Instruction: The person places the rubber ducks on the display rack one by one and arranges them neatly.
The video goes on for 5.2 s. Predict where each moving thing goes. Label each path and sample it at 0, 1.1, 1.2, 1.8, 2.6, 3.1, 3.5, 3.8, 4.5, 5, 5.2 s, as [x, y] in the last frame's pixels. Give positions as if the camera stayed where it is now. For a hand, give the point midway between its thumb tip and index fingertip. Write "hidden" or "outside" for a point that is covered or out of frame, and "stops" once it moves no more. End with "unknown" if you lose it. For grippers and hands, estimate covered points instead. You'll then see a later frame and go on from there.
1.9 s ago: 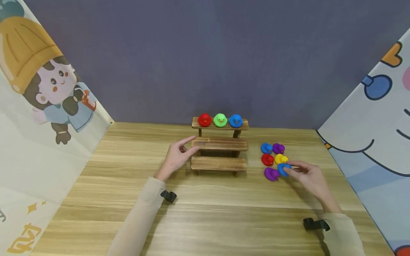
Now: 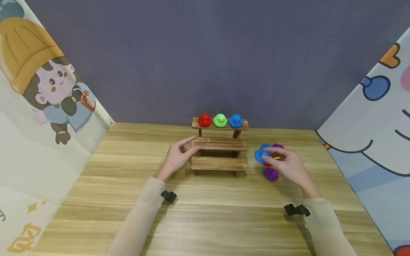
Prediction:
blue rubber duck: [261, 156] [239, 146] [236, 145] [222, 143] [208, 142] stops
right hand: [265, 153] [243, 143] [239, 142] [223, 140] [209, 139] [206, 139] [205, 139] [205, 140] [223, 140] [242, 141] [252, 143]

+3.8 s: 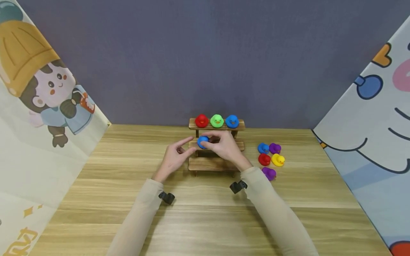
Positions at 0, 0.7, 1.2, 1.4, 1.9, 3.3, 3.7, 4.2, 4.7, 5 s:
right hand: [202, 140] [220, 140] [239, 141] [248, 142] [269, 147] [282, 157] [282, 157] [282, 155] [283, 153] [281, 152]

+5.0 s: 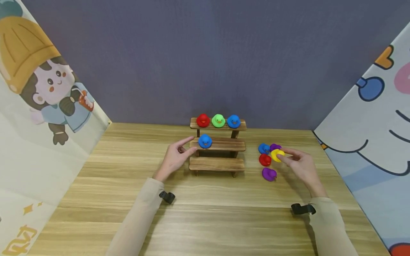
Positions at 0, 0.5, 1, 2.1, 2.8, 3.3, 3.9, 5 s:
yellow rubber duck: [277, 155] [270, 152] [263, 149] [246, 144] [230, 141] [221, 142] stops
right hand: [282, 152] [275, 150] [268, 147] [250, 141] [233, 139] [223, 139] [220, 140] [232, 139]

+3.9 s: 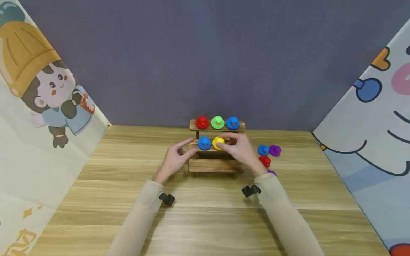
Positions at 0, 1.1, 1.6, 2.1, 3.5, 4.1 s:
right hand: [219, 141] [232, 141] [248, 142] [265, 143] [281, 149] [281, 148]

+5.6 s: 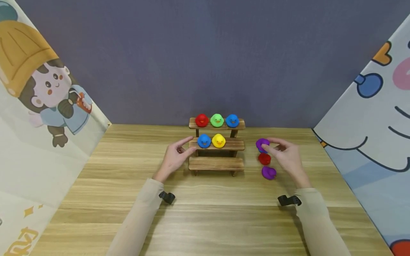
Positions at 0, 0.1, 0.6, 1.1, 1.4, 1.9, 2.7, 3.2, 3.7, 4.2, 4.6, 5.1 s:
purple rubber duck: [263, 145] [261, 144] [252, 143] [241, 143] [237, 143] stops
right hand: [267, 143] [265, 143] [255, 142] [246, 141] [240, 141] [237, 141] [238, 139] [247, 140] [254, 147] [262, 155] [270, 162] [273, 166]

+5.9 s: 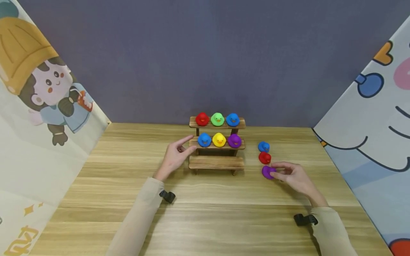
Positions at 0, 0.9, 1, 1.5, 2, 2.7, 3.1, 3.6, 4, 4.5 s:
purple rubber duck: [269, 172] [258, 166] [256, 166] [245, 164] [233, 164] [211, 163] [205, 162] stops
right hand: [274, 171] [262, 165] [261, 165] [250, 164] [236, 163] [213, 162] [205, 161] [204, 161] [206, 160] [224, 159]

